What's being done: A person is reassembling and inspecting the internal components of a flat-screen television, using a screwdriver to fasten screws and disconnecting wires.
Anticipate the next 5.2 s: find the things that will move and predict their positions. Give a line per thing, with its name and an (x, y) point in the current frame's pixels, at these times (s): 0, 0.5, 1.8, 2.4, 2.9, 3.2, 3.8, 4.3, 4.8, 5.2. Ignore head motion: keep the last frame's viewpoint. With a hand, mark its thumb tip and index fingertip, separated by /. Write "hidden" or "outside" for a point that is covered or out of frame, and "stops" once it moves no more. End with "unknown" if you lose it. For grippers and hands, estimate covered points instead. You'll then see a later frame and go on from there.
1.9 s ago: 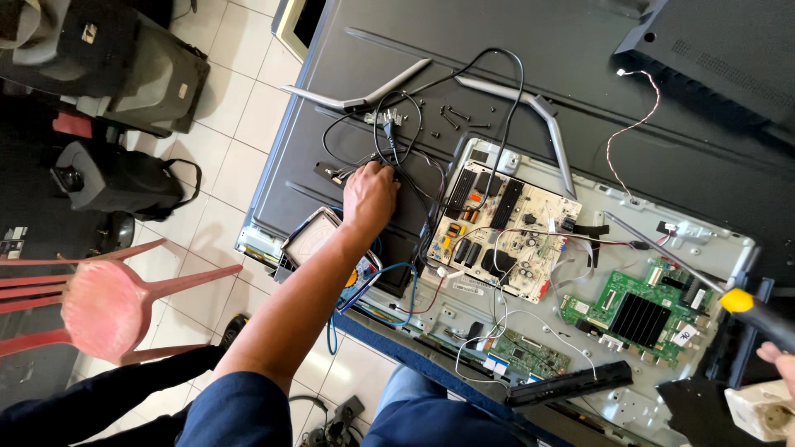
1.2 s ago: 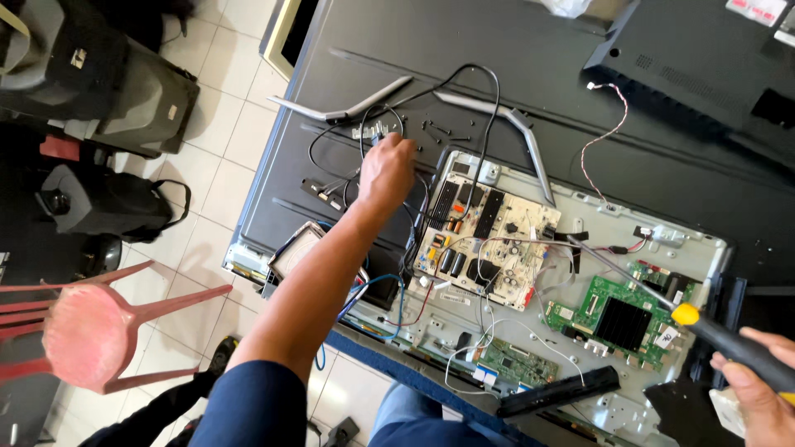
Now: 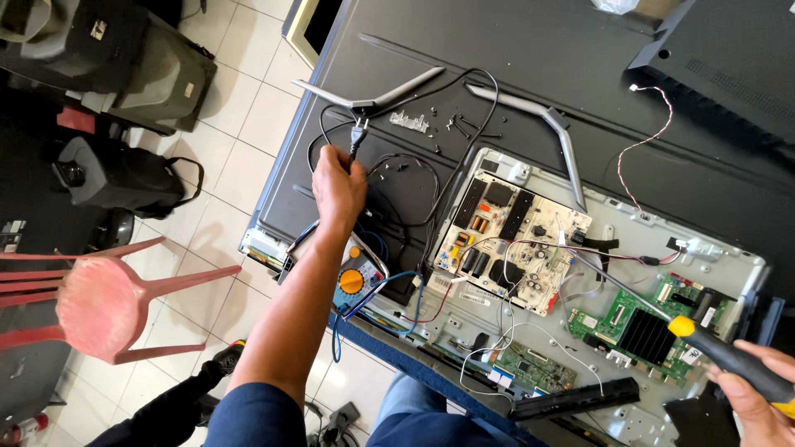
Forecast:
yellow and black screwdriver: (679, 325) (690, 331) (688, 338) (703, 348) outside outside outside outside outside outside
small screw: hidden hidden hidden hidden hidden hidden hidden (739, 384) (716, 365) hidden
left hand: (355, 166)/(348, 165) (359, 165)/(358, 161) (381, 181)/(378, 171) (378, 171)/(382, 171) (540, 212)/(546, 212) (625, 241)/(636, 244) (703, 331)/(709, 339) (726, 383)/(753, 363) (708, 363)/(729, 353) (729, 304)/(721, 291)
right hand: (730, 377)/(770, 356) (736, 379)/(749, 348) (736, 392)/(754, 359) (757, 407)/outside outside outside outside outside outside outside

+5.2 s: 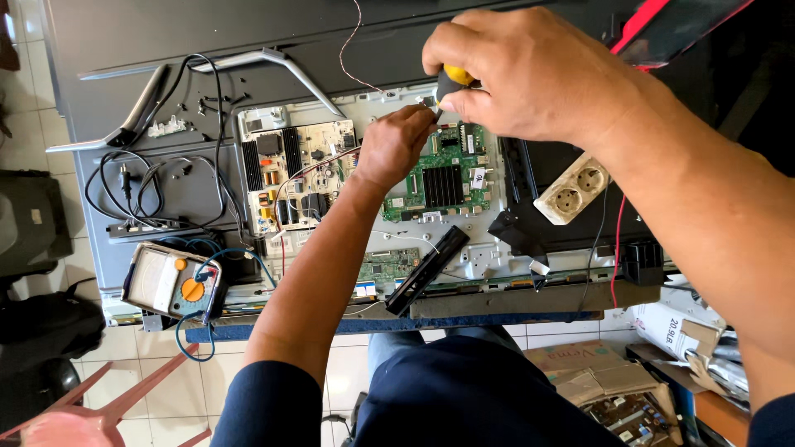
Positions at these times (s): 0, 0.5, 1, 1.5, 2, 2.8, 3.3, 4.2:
yellow and black screwdriver: (447, 89) (453, 82) (457, 81) (451, 83) (440, 82) (456, 104) (419, 103) (440, 72)
left hand: (436, 125)/(433, 118) (438, 125)/(435, 121) (439, 127)/(436, 123) (448, 113)/(429, 119) (447, 120)/(439, 108) (232, 152)/(244, 155) (171, 171)/(168, 169) (390, 120)/(396, 117)
right hand: (456, 101)/(440, 66) (459, 95)/(448, 61) (456, 97)/(450, 60) (451, 102)/(442, 57) (423, 109)/(446, 78) (480, 103)/(468, 78) (447, 103)/(438, 61) (425, 98)/(436, 48)

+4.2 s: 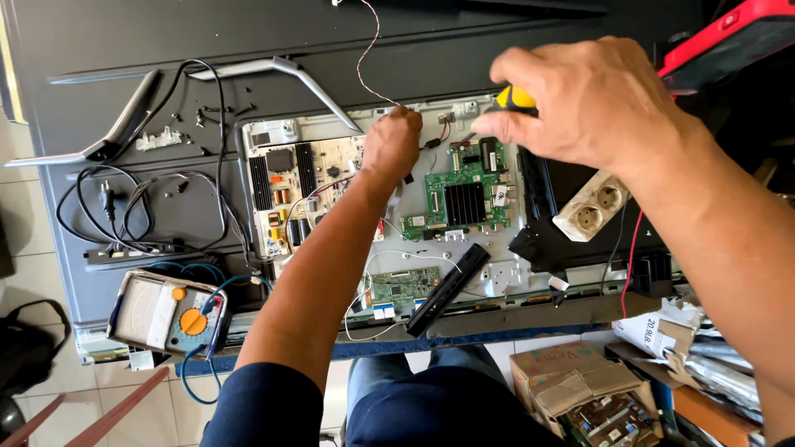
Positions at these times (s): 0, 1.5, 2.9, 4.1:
yellow and black screwdriver: (507, 99) hidden (589, 257) (597, 248)
left hand: (411, 137)/(416, 134) (529, 232)/(532, 224) (533, 230)/(516, 233) (557, 231)/(547, 223)

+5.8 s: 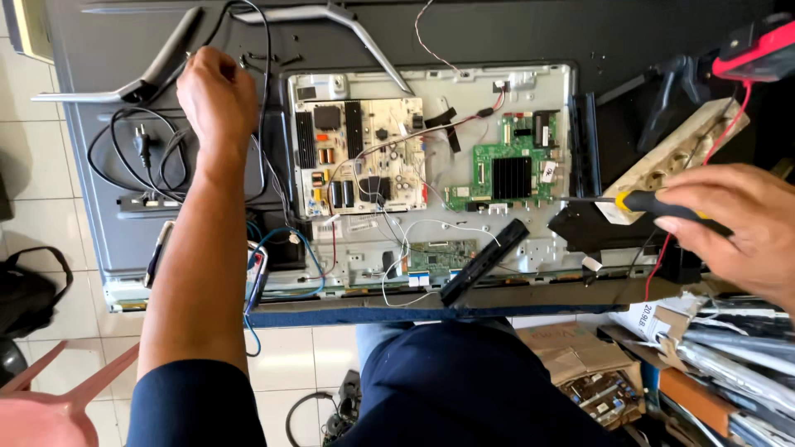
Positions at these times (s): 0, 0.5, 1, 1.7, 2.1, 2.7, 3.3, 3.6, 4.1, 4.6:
yellow and black screwdriver: (625, 201) (631, 212) (641, 217) (638, 221) (642, 221) (587, 236) (512, 227) (506, 215) (508, 226) (502, 258)
left hand: (236, 80)/(239, 79) (452, 211)/(450, 216) (392, 237)/(395, 224) (449, 252)/(445, 250) (455, 254)/(456, 249) (464, 243)/(459, 236) (456, 210)/(454, 208) (454, 207)/(449, 206) (468, 213)/(462, 204) (469, 210)/(467, 205)
right hand: (663, 226)/(673, 189) (664, 236)/(667, 186) (674, 236)/(677, 192) (653, 240)/(674, 191) (668, 225)/(691, 186) (651, 195)/(671, 171) (508, 239)/(506, 219) (502, 229)/(501, 209) (484, 247)/(509, 217) (519, 273)/(483, 230)

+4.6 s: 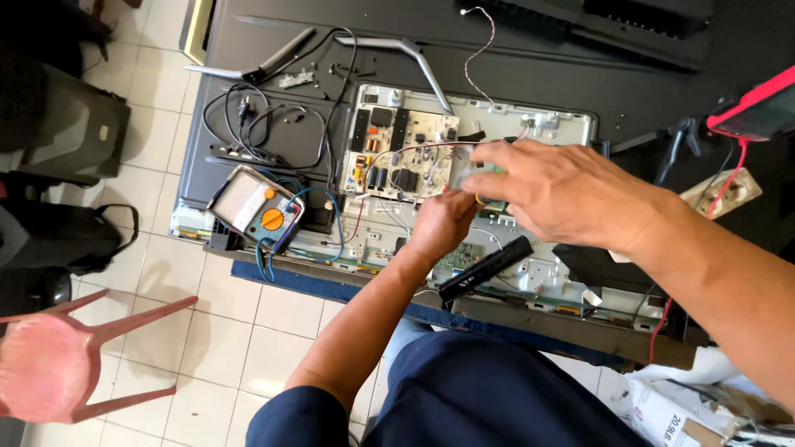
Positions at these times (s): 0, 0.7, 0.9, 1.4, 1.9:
yellow and black screwdriver: (481, 199) (467, 195) (473, 198) (476, 177) (490, 188)
left hand: (478, 207)/(477, 203) (408, 160)/(408, 157) (334, 102)/(335, 111) (338, 77)/(333, 82) (344, 69)/(339, 74)
right hand: (490, 209)/(471, 178) (490, 216)/(480, 196) (506, 223)/(484, 186) (497, 201)/(491, 166) (486, 214)/(496, 176)

